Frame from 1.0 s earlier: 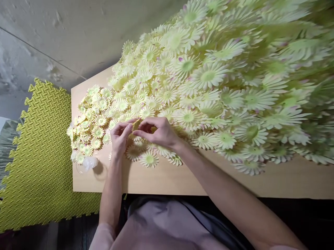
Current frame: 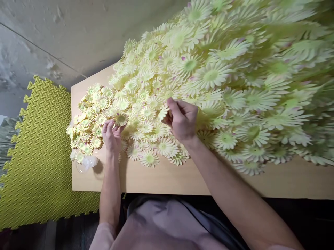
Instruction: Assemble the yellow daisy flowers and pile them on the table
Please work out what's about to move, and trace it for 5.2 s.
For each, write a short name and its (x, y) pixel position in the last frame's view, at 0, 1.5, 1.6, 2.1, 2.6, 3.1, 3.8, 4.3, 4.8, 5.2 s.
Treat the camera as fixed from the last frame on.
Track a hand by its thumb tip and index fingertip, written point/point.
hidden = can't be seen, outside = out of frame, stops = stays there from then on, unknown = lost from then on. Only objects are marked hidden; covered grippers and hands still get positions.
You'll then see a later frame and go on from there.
stack of yellow daisy petal layers: (121, 119) (140, 124) stops
left hand: (115, 121)/(114, 124) (133, 127)/(135, 125) (133, 127)/(135, 125) (135, 128)/(136, 126) (137, 129)/(137, 125) (140, 132)/(137, 125) (135, 127)/(134, 125) (135, 127)/(135, 125) (136, 128)/(136, 126) (137, 128)/(136, 126)
right hand: (167, 102)/(170, 118) (141, 132)/(138, 127) (141, 132)/(138, 128) (140, 134)/(139, 130) (142, 135)/(138, 129) (141, 134)/(139, 130) (140, 135)/(139, 130) (140, 135)/(139, 130) (140, 135)/(138, 129) (140, 132)/(138, 129)

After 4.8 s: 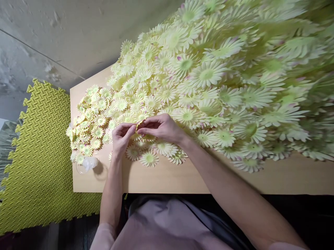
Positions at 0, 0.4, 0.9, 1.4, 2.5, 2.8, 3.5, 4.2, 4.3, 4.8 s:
left hand: (135, 128)/(134, 127) (136, 129)/(135, 126) (136, 129)/(135, 127) (134, 128)/(133, 126) (136, 128)/(133, 125) (136, 127)/(133, 125) (137, 128)/(134, 125) (142, 132)/(135, 127) (141, 132)/(135, 127) (136, 128)/(133, 127)
right hand: (138, 135)/(137, 130) (138, 133)/(137, 129) (138, 133)/(137, 130) (138, 132)/(137, 130) (138, 130)/(136, 130) (139, 129)/(136, 129) (139, 130)/(136, 130) stops

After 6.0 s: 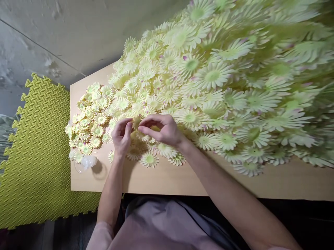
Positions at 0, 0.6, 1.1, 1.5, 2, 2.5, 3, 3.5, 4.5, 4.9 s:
left hand: (130, 124)/(131, 121) (137, 129)/(138, 123) (138, 129)/(138, 125) (138, 129)/(138, 124) (136, 128)/(136, 124) (139, 128)/(138, 125) (135, 126)/(134, 124) (138, 127)/(136, 124) (140, 131)/(138, 126) (139, 131)/(137, 125)

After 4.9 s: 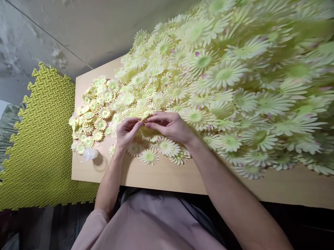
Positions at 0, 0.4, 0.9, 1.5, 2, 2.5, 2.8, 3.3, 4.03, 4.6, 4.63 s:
stack of yellow daisy petal layers: (145, 118) (144, 118) (144, 118) (145, 117) (144, 119) (144, 120) (142, 121) (143, 120) (144, 118) (126, 112) (126, 112)
left hand: (143, 126)/(141, 120) (143, 125)/(141, 120) (143, 125)/(141, 121) (144, 126)/(142, 122) (142, 126)/(144, 122) (142, 125)/(143, 122) (136, 120)/(136, 120) (138, 122)/(138, 120) (139, 121)/(140, 119) (119, 114)/(120, 116) (119, 114)/(120, 116)
right hand: (146, 126)/(143, 124) (146, 125)/(143, 124) (146, 125)/(143, 125) (146, 124)/(145, 125) (146, 124)/(144, 125) (147, 125)/(146, 126) (150, 122)/(150, 123) (149, 122)/(149, 123) (146, 121)/(149, 125) (160, 113)/(167, 120) (159, 115)/(169, 120)

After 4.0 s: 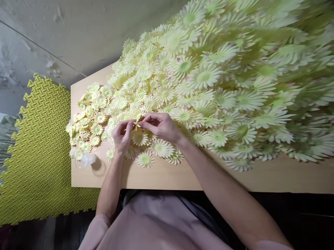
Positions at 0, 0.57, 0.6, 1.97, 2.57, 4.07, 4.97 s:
stack of yellow daisy petal layers: (137, 122) (120, 117) (120, 117) (122, 120) (138, 121) (137, 122) (139, 119)
left hand: (133, 124)/(133, 123) (113, 119)/(115, 121) (114, 119)/(115, 121) (116, 120)/(117, 122) (131, 125)/(134, 123) (132, 125)/(131, 124) (132, 125)/(136, 123)
right hand: (139, 125)/(142, 128) (151, 117)/(158, 122) (150, 118)/(160, 122) (150, 114)/(155, 120) (136, 131)/(138, 126) (142, 123)/(141, 125) (137, 130)/(136, 126)

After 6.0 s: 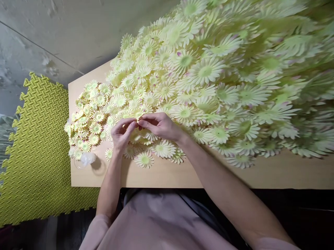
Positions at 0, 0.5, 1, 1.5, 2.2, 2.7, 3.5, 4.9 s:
right hand: (138, 126)/(137, 128) (137, 127)/(136, 128) (138, 125)/(135, 126) (139, 123)/(139, 124) (137, 126)/(138, 125) (138, 124)/(138, 125) (139, 126)/(145, 127) (138, 126)/(139, 124)

